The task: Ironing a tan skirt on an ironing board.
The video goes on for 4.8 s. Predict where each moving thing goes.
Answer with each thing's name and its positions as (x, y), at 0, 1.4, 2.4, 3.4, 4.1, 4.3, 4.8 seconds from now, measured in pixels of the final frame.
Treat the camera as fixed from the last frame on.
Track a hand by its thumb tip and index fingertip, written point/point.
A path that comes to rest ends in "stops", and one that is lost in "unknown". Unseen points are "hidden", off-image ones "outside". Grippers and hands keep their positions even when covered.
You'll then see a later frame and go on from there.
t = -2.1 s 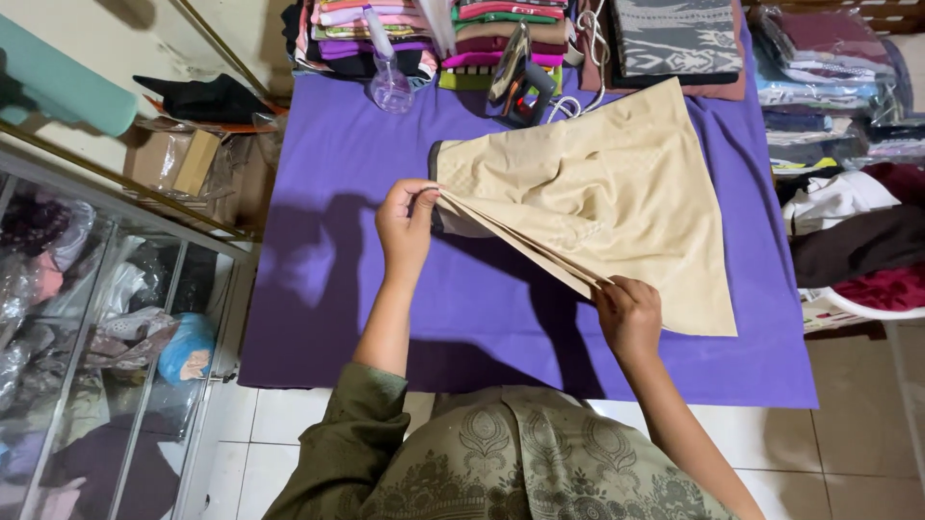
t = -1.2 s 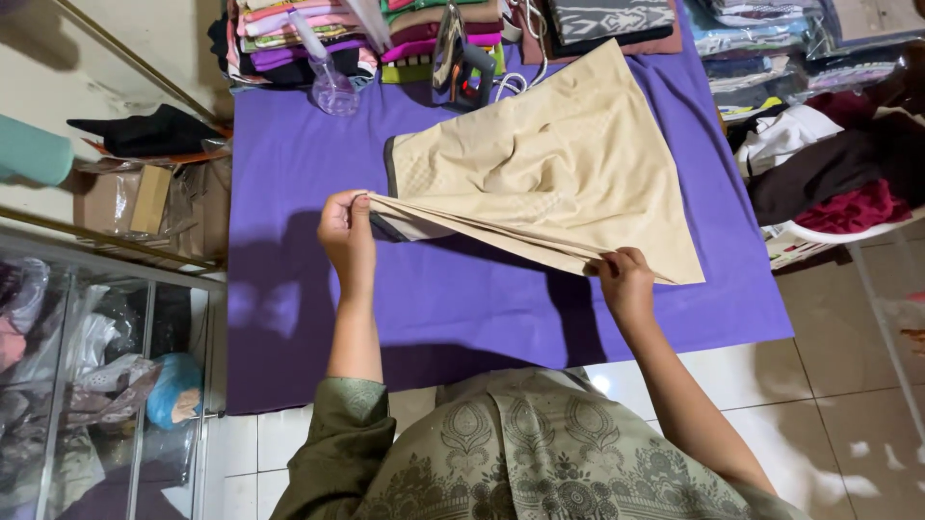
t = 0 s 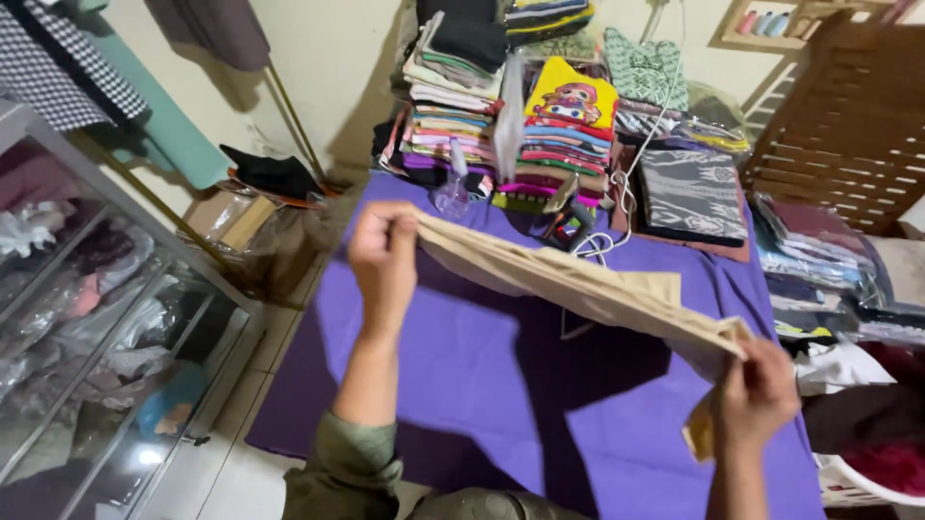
tan skirt with dark trim: (578, 286) (583, 371) (581, 387) (550, 359) (541, 346) (548, 317) (653, 317)
left hand: (411, 213)/(410, 217) (592, 460)/(591, 455) (594, 516)/(594, 504) (533, 417)/(529, 402) (487, 415)/(481, 407) (441, 314)/(438, 308) (414, 317)/(417, 293)
right hand: (736, 348)/(738, 346) (743, 496)/(725, 481) (705, 518)/outside (705, 429)/(704, 410) (775, 339)/(766, 335) (834, 250)/(820, 251) outside

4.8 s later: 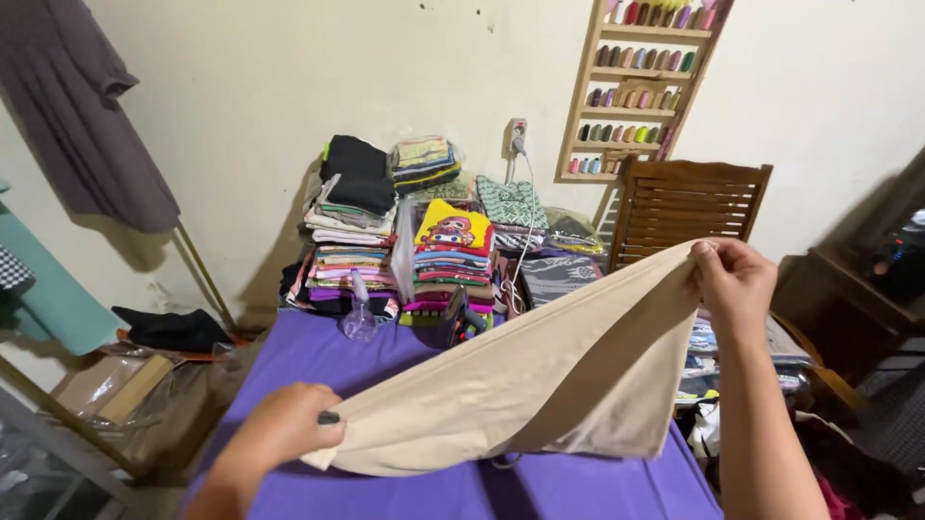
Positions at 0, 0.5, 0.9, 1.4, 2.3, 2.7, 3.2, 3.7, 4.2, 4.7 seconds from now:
tan skirt with dark trim: (542, 383) (521, 387) (488, 384) (518, 282) (512, 367) (493, 488) (507, 329) (485, 474) (482, 487) (489, 501)
left hand: (339, 430)/(341, 408) (351, 468)/(355, 443) (325, 291)/(319, 290) (297, 248)/(294, 243) (247, 335)/(265, 336) outside (296, 273)/(319, 275) outside outside outside
right hand: (701, 244)/(695, 248) (733, 261)/(731, 269) (698, 278)/(694, 286) (820, 286)/(806, 288) (864, 402)/(851, 411) (711, 519)/outside (780, 310)/(769, 311) (669, 514)/(664, 515) outside outside

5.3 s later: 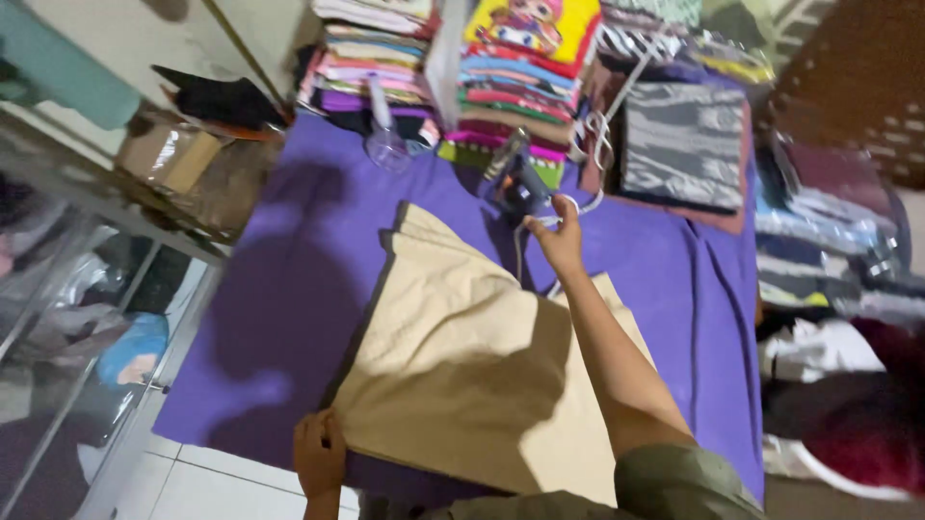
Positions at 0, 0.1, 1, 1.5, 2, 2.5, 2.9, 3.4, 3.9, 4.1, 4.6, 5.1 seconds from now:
tan skirt with dark trim: (477, 368) (465, 369) (453, 338) (462, 300) (493, 316) (493, 316) (493, 316) (493, 316) (493, 316) (493, 316) (497, 336) (479, 349)
electric iron with white cord: (516, 181) (511, 172) (486, 351) (393, 397) (332, 367) (559, 413) (565, 425) (664, 441) (611, 453) (633, 449) (523, 437) (524, 458)
left hand: (330, 417)/(328, 410) (331, 420)/(327, 413) (303, 390)/(300, 380) (316, 375)/(307, 370) (276, 355)/(259, 337) (425, 385)/(419, 344) (422, 388)/(412, 346) (428, 395)/(413, 355) (423, 404)/(414, 377) (422, 406)/(414, 382) (395, 283)/(390, 268) (414, 211)/(409, 215)
right hand: (528, 218)/(555, 196) (512, 193)/(529, 182) (535, 349)/(549, 325) (395, 402)/(420, 385) (325, 376)/(341, 362) (547, 399)/(569, 398) (528, 438)/(564, 426) (642, 433)/(669, 430) (587, 456)/(602, 449) (607, 432)/(635, 435) (495, 413)/(512, 409) (578, 280)/(596, 277)

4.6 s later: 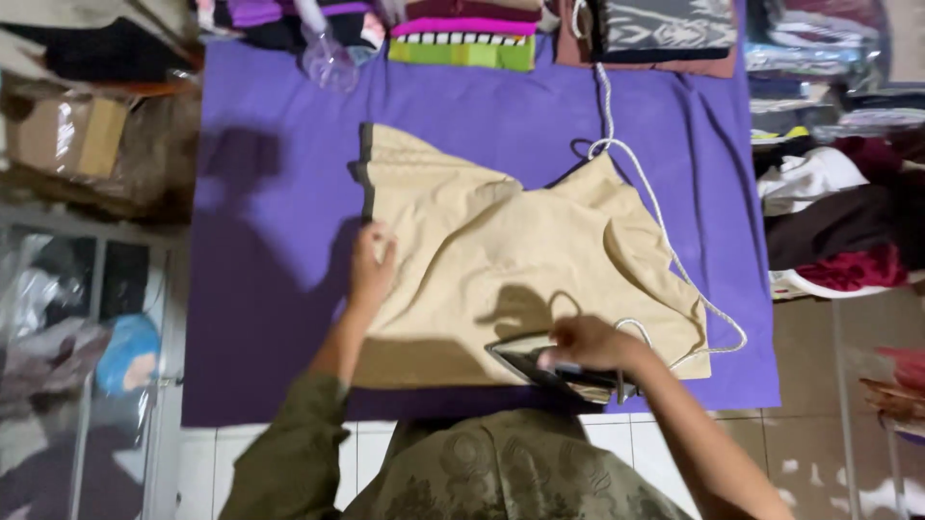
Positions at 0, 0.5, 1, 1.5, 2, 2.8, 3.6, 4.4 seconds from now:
tan skirt with dark trim: (520, 274) (499, 290) (501, 245) (507, 223) (496, 210) stops
electric iron with white cord: (564, 364) (567, 382) (567, 382) (583, 370) (525, 250) (435, 186) (412, 202) (432, 157)
left hand: (394, 242)/(382, 227) (389, 152)/(383, 157) (349, 138)/(331, 131) (384, 282)/(366, 285) (387, 346)/(376, 349) (379, 354)/(374, 364) (370, 359)/(375, 366) (394, 335)/(361, 302)
right hand: (542, 356)/(554, 346) (586, 189)/(603, 182) (636, 170)/(667, 146) (545, 386)/(567, 354) (488, 236)/(512, 230) (392, 176)/(409, 165) (360, 198)/(381, 187) (390, 144)/(406, 132)

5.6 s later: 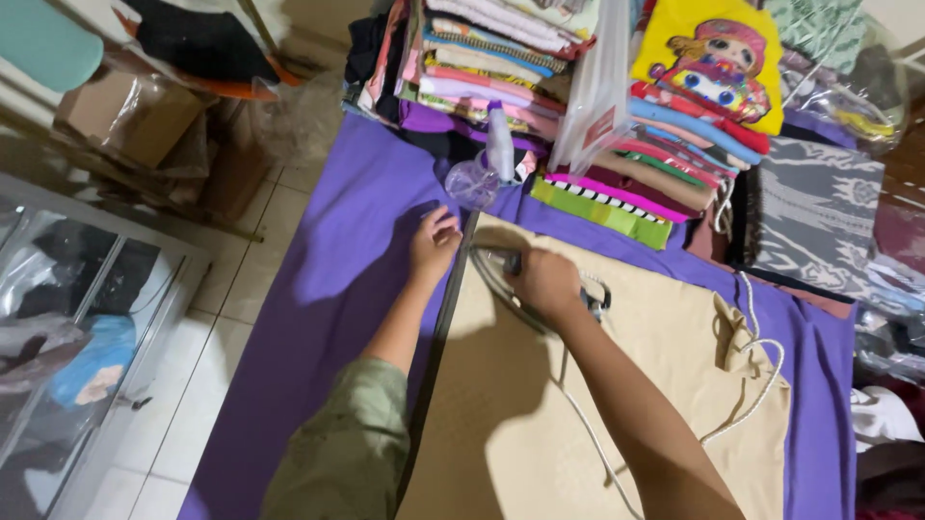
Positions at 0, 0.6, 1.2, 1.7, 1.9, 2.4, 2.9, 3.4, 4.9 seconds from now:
electric iron with white cord: (528, 286) (527, 247) (598, 301) (616, 357) (602, 352) (531, 292) (515, 265) (492, 359) (631, 320)
clear purple spray bottle: (480, 168) (480, 168) (480, 168) (455, 229) (440, 187) stops
left hand: (460, 236)/(447, 209) (460, 352)/(459, 324) (469, 367)/(436, 317) (462, 235)/(450, 228) (437, 138)/(416, 156) (452, 216)/(435, 206) (463, 320)/(444, 301) (448, 363)/(443, 333) (477, 356)/(475, 320)
right hand: (506, 277)/(524, 268) (502, 228)/(522, 213) (584, 273)/(601, 266) (592, 334)/(616, 327) (582, 329)/(599, 321) (516, 273)/(532, 268) (494, 238)/(511, 231) (455, 359)/(477, 348) (631, 286)/(646, 287)

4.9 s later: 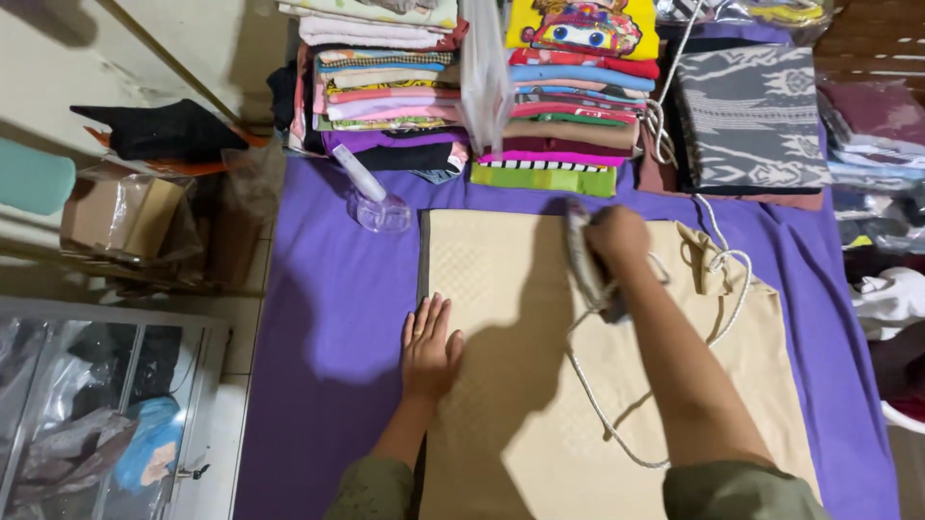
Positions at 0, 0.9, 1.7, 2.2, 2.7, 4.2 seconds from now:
electric iron with white cord: (598, 260) (474, 240) (660, 391) (656, 367) (599, 444) (741, 471)
left hand: (456, 333)/(446, 301) (452, 334)/(456, 308) (453, 329)/(453, 309) (501, 405)/(488, 366) (512, 431)/(493, 401) outside/(603, 488)
right hand: (588, 229)/(604, 225) (454, 213)/(458, 208) (630, 379)/(650, 371) (629, 356)/(649, 351) (576, 456)/(579, 445) (724, 503)/(720, 483)

